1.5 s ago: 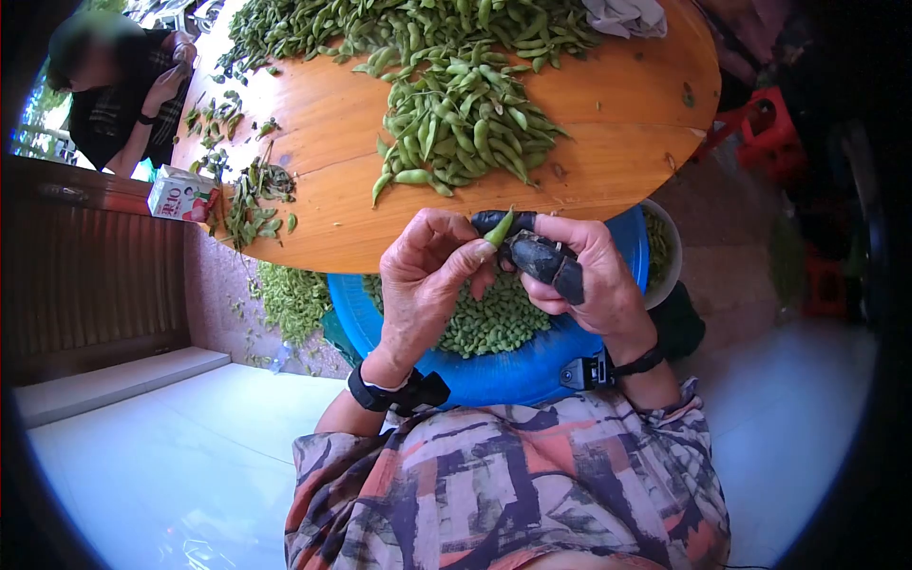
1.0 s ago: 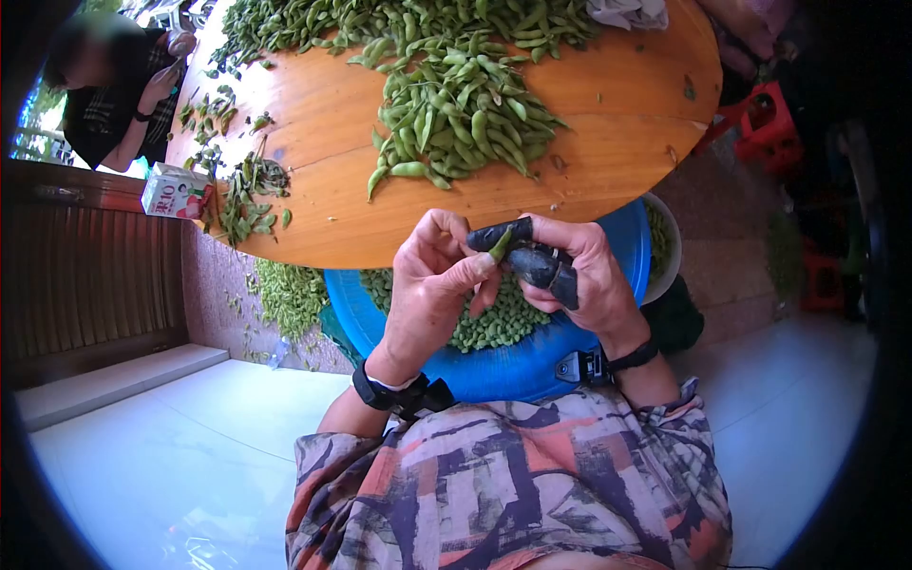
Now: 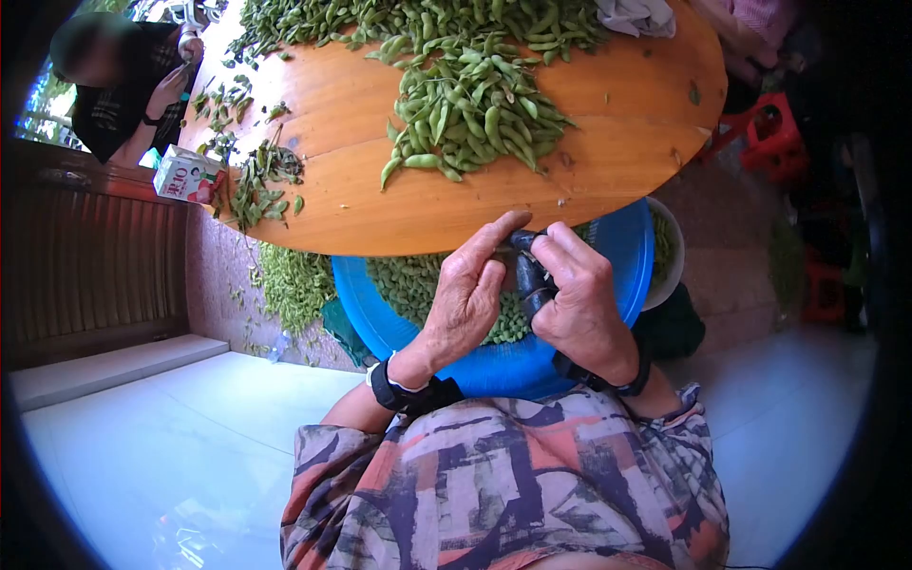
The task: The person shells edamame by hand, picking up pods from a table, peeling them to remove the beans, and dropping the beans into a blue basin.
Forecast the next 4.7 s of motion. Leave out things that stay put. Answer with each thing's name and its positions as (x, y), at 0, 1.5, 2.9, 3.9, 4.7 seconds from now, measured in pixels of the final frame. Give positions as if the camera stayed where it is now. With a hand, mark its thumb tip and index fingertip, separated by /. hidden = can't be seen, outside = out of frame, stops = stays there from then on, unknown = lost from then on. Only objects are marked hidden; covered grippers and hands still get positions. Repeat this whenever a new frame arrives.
green edamame pod: (422, 161) (417, 150) (512, 243) (496, 240) hidden
left hand: (497, 258)/(520, 213) (408, 159)/(412, 137) (490, 231)/(497, 218) (497, 248)/(519, 214) (453, 177)/(449, 165)
right hand: (536, 275)/(531, 256) (527, 216)/(498, 187) (535, 260)/(517, 256) (529, 274)/(522, 247) (609, 234)/(580, 190)

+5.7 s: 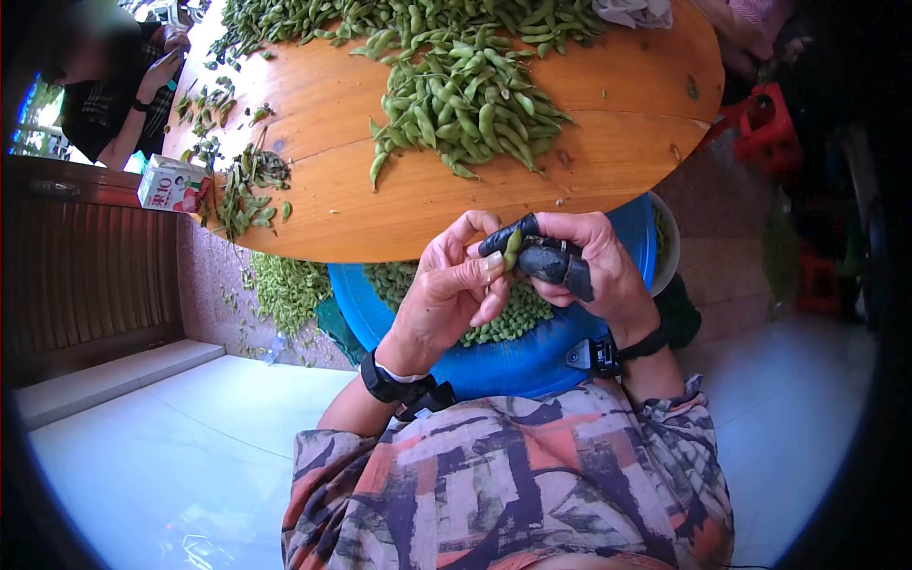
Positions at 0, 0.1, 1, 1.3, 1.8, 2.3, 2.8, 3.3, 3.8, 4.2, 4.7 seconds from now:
green edamame pod: (512, 249) (515, 247) (489, 252) (510, 272) (511, 273) (513, 274) (509, 276) (515, 281) (516, 275) (677, 262) hidden
green edamame pod: (459, 168) (459, 168) (459, 168) (459, 168) (459, 168) (459, 168) (459, 168) (459, 168) (459, 168) (459, 168) (433, 162)
left hand: (494, 259)/(494, 234) (509, 263)/(505, 231) (482, 248)/(494, 238) (507, 261)/(514, 250) (504, 274)/(499, 260) (509, 276)/(501, 272) (507, 280)/(491, 281) (505, 272)/(502, 269) (506, 276)/(525, 269) (474, 275)/(496, 263) (431, 174)/(433, 160)
right hand: (540, 265)/(523, 265) (537, 269)/(524, 262) (549, 264)/(537, 233) (535, 266)/(530, 237) (526, 275)/(513, 237) (526, 264)/(508, 235) (520, 270)/(506, 248) (526, 265)/(503, 245) (546, 267)/(527, 232) (720, 258)/(709, 230) (574, 233)/(549, 206)

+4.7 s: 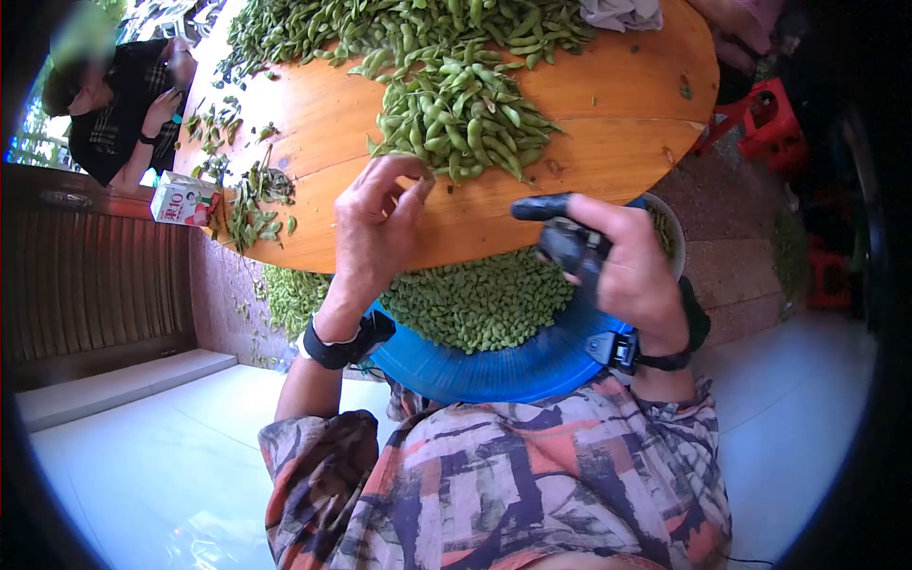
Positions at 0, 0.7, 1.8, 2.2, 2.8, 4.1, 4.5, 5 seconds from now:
green edamame pod: (426, 177) (477, 231) (502, 259) (490, 266) hidden hidden hidden hidden
green edamame pod: hidden hidden hidden hidden hidden (454, 195) (422, 177) (496, 204)
left hand: (424, 188)/(425, 175) (469, 243)/(444, 210) (497, 255)/(515, 278) (493, 276)/(514, 266) (438, 182)/(441, 166) (432, 194)/(445, 181) (417, 176)/(420, 167) (484, 212)/(492, 210)
right hand: (558, 241)/(534, 215) (508, 250)/(490, 253) (527, 286)/(517, 267) (523, 290)/(515, 267) (682, 238)/(672, 199) (715, 256)/(710, 215) (593, 238)/(560, 200) (524, 222)/(496, 192)

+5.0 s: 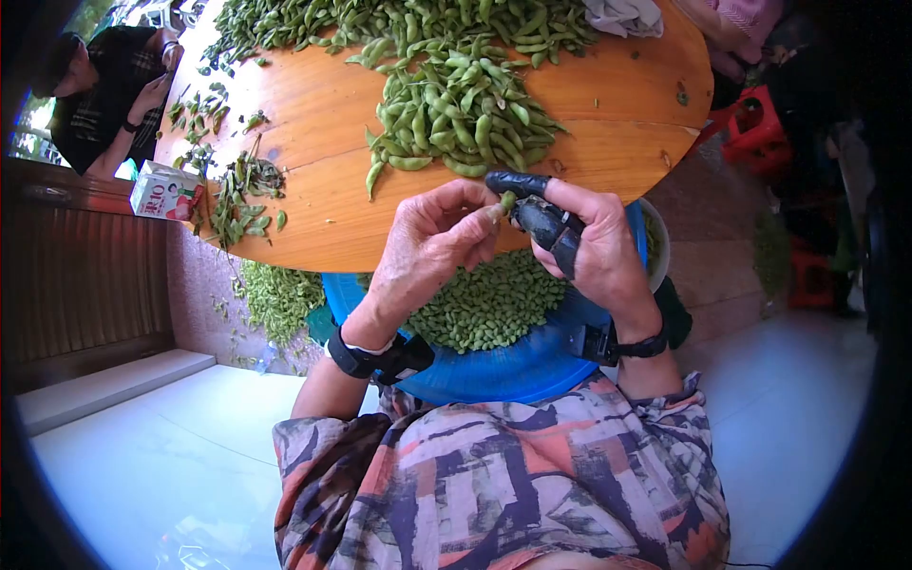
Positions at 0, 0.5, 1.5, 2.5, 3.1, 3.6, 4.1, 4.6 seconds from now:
green edamame pod: (507, 202) (529, 255) (529, 252) (541, 255) (532, 264) (531, 269) (639, 249) hidden
left hand: (495, 210)/(501, 208) (506, 258)/(525, 249) (529, 270)/(545, 245) (532, 265)/(535, 280) (527, 271)/(514, 267) (515, 269)/(516, 276) (518, 318)/(543, 312) (451, 182)/(464, 165)
right hand: (536, 222)/(507, 190) (561, 261)/(542, 252) (556, 265)/(550, 246) (562, 259)/(538, 264) (559, 263)/(536, 260) (548, 285)/(538, 280) (667, 263)/(647, 259) (655, 248)/(640, 204)

